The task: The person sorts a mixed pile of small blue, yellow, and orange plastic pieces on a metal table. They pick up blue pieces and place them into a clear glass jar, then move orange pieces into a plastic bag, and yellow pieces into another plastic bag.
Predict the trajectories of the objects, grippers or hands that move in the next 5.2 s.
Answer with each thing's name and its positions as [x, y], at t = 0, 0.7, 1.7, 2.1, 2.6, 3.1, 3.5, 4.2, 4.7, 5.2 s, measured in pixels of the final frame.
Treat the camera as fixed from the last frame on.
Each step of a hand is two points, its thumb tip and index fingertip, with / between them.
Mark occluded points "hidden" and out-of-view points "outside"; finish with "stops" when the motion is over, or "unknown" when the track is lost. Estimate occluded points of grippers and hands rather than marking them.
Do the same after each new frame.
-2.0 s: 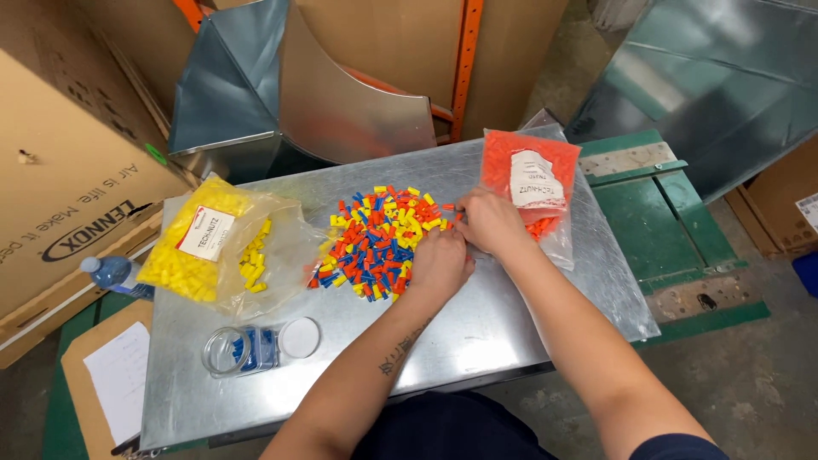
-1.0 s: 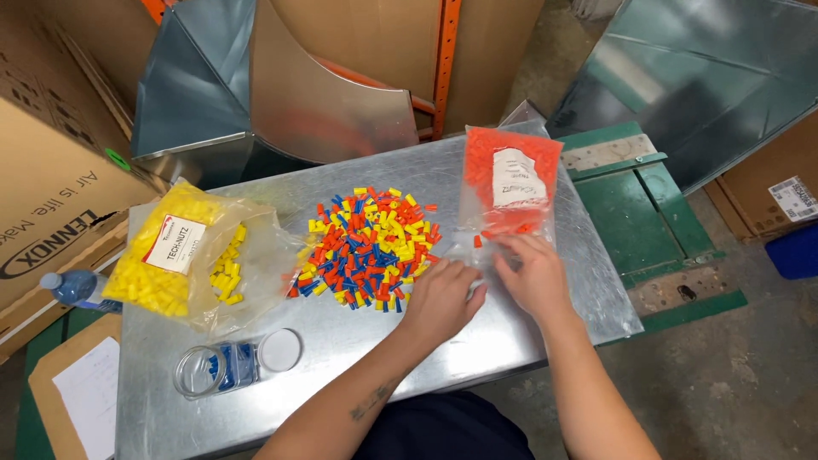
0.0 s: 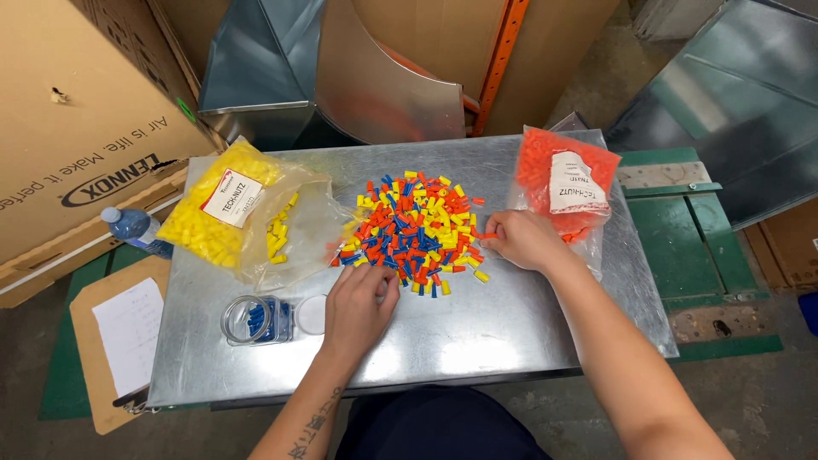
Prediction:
plastic bag of orange pieces: [565, 194] [565, 194] [565, 194] [565, 194] [565, 194] [565, 194] [565, 194] [565, 194] [575, 174] [552, 202]
small orange wire connector: [488, 236] [485, 234] [545, 254] hidden hidden hidden hidden hidden hidden hidden
small orange wire connector: hidden hidden [504, 248] [528, 244] hidden hidden hidden hidden hidden hidden
small orange wire connector: [479, 202] [479, 202] [479, 202] [479, 202] [483, 200] [490, 221] [527, 245] hidden hidden hidden
left hand: [393, 280]/[394, 279] [396, 262]/[396, 252] [494, 253]/[497, 245] [494, 289]/[496, 271] [392, 290]/[391, 273] [379, 255]/[374, 246] [394, 247]/[389, 244] [545, 277]/[539, 270] [363, 281]/[362, 281] [326, 269]/[319, 249]
right hand: [485, 248]/[491, 242] [486, 243]/[490, 242] [558, 270]/[563, 253] [539, 259]/[537, 251] [482, 207]/[487, 200] [494, 230]/[497, 222] [549, 245]/[554, 232] [539, 279]/[544, 268] [600, 191]/[603, 197] [508, 276]/[510, 272]

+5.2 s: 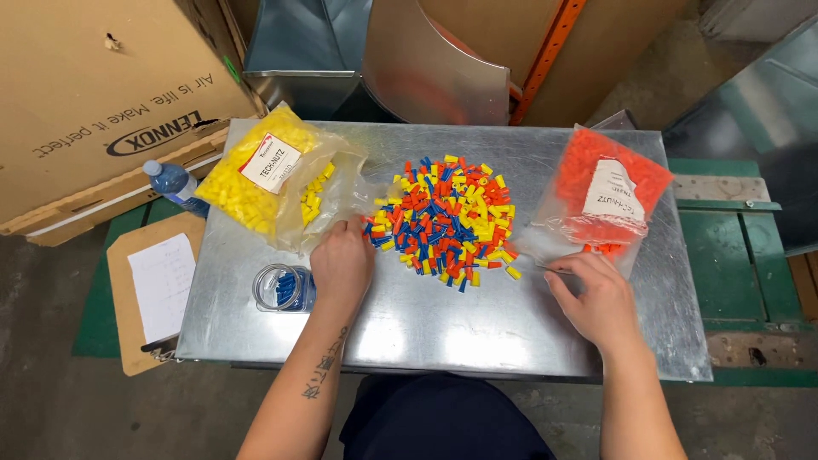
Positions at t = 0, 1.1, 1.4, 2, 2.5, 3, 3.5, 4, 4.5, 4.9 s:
bunch of orange wire connectors: [367, 227] [371, 221] [371, 226] [470, 297] [577, 252] hidden hidden hidden hidden hidden
small orange wire connector: hidden hidden hidden hidden [472, 289] [478, 301] [573, 253] hidden hidden hidden
small orange wire connector: hidden hidden hidden hidden hidden hidden hidden [375, 235] [477, 288] [589, 259]
left hand: [361, 245]/[356, 224] [358, 227]/[366, 212] [364, 239]/[358, 227] [465, 309]/[472, 290] [475, 298]/[472, 283] [480, 311]/[472, 298] [381, 235]/[368, 231] [380, 235]/[373, 237] [449, 285]/[447, 279] [363, 240]/[362, 235]
right hand: [549, 275]/[552, 272] [539, 284]/[537, 281] [541, 286]/[539, 282] [489, 294]/[478, 278] [581, 257]/[578, 248] [480, 314]/[479, 305] [569, 263]/[575, 253] [473, 291]/[472, 282] [472, 290]/[471, 281] [587, 275]/[594, 262]

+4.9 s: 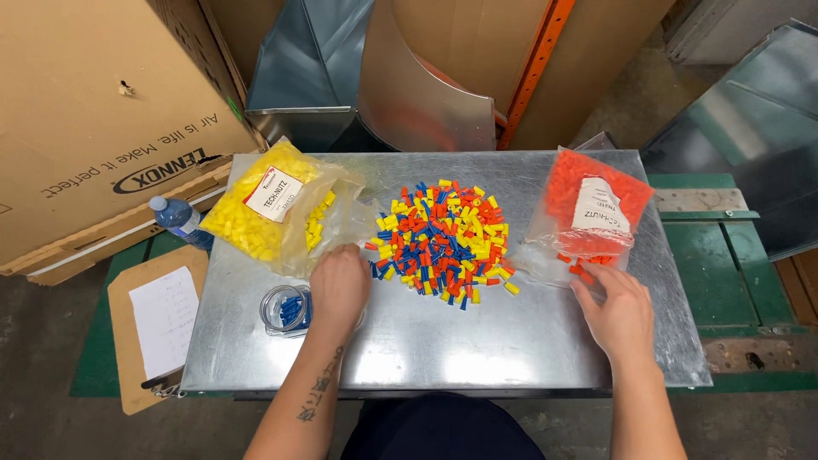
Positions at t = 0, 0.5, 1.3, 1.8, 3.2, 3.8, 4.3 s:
small blue wire connector: hidden [387, 212] [331, 223] hidden hidden hidden hidden
small blue wire connector: hidden hidden hidden hidden [432, 208] [268, 283] hidden
left hand: [359, 261]/[358, 257] [378, 213]/[389, 207] [334, 235]/[327, 230] [337, 296]/[335, 290] [325, 277]/[320, 275] [299, 327]/[293, 335] [371, 290]/[367, 277]
right hand: [576, 285]/[581, 272] [577, 295]/[582, 278] [467, 255]/[465, 250] [431, 226]/[432, 217] [432, 217]/[432, 207] [275, 288]/[269, 280] [416, 277]/[416, 267]

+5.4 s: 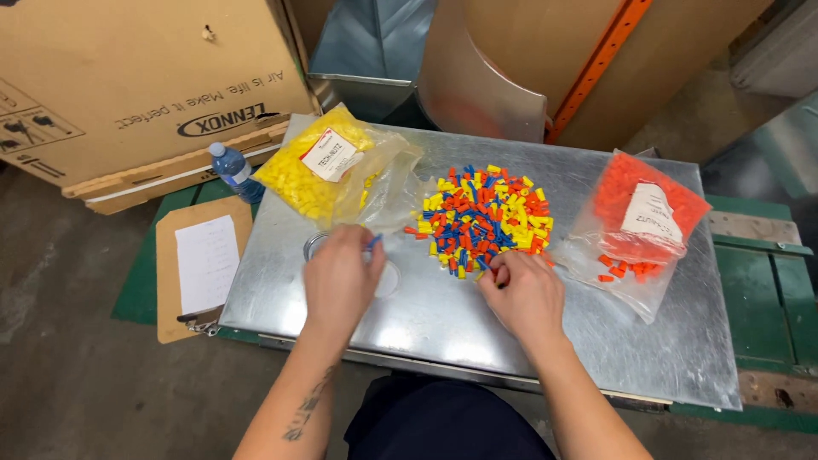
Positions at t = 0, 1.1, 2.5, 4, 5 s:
left hand: [377, 249]/[369, 248] [442, 279]/[438, 264] [454, 236]/[451, 228] [359, 259]/[358, 254] [424, 240]/[419, 234]
right hand: [490, 276]/[494, 273] [494, 258]/[498, 249] [524, 292]/[530, 291] [368, 255]/[362, 241] [466, 272]/[471, 265]

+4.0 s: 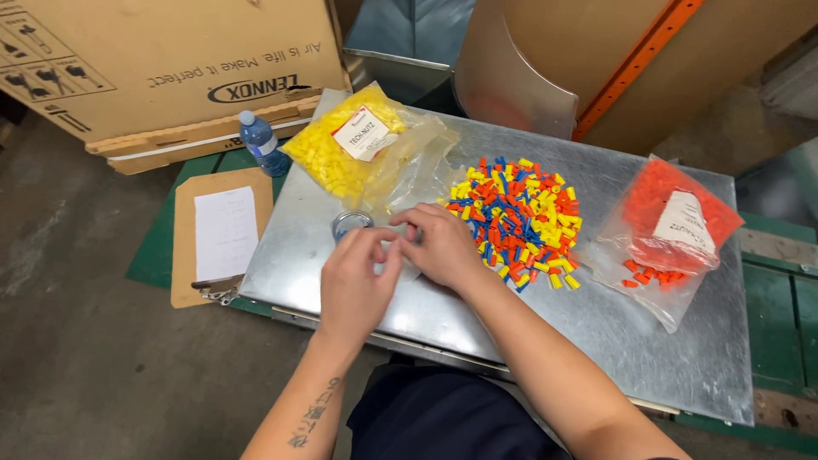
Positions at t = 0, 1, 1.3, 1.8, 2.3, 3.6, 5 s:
small orange wire connector: hidden hidden [452, 225] [456, 237] [599, 265] hidden hidden
small orange wire connector: hidden hidden hidden [520, 269] [655, 273] hidden hidden
left hand: [394, 243]/[395, 238] [451, 231]/[446, 224] [452, 232]/[448, 226] [455, 244]/[452, 239] [596, 272]/[596, 260] [458, 249]/[465, 230] [465, 240]/[470, 219]
right hand: [398, 239]/[394, 225] [492, 267]/[497, 260] [499, 267]/[502, 260] [517, 276]/[527, 272] [654, 288]/[663, 282] [525, 279]/[533, 264] [523, 277]/[527, 267]

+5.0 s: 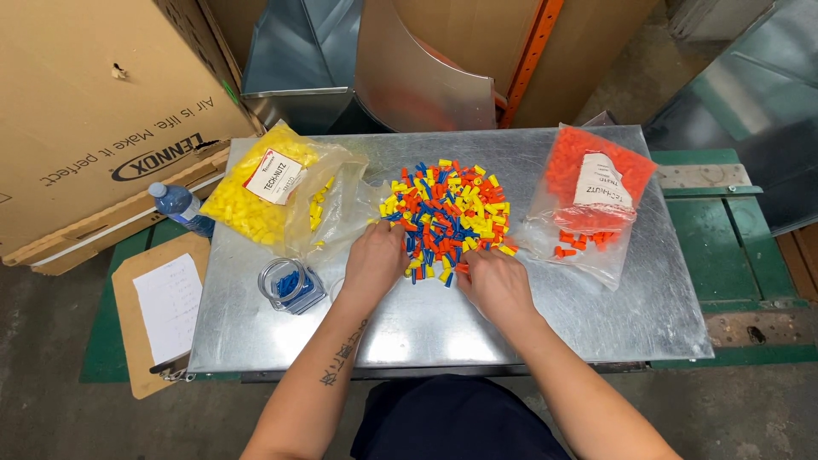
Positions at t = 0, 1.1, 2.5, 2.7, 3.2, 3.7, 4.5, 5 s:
bunch of orange wire connectors: [463, 268] [591, 223] hidden hidden hidden hidden hidden hidden
small yellow wire connector: hidden hidden hidden hidden [512, 280] [537, 273] [573, 263] [573, 263]
left hand: [400, 256]/[400, 234] [556, 253]/[555, 241] [385, 267]/[383, 253] [400, 271]/[395, 258] [461, 291]/[457, 276] [392, 275]/[392, 267] [388, 245]/[383, 231] [397, 256]/[391, 244]
right hand: [464, 278]/[467, 266] [590, 224]/[594, 216] [478, 284]/[476, 274] [477, 292]/[472, 281] [505, 285]/[505, 276] [529, 271]/[532, 254] [510, 286]/[511, 277] [517, 289]/[517, 281]

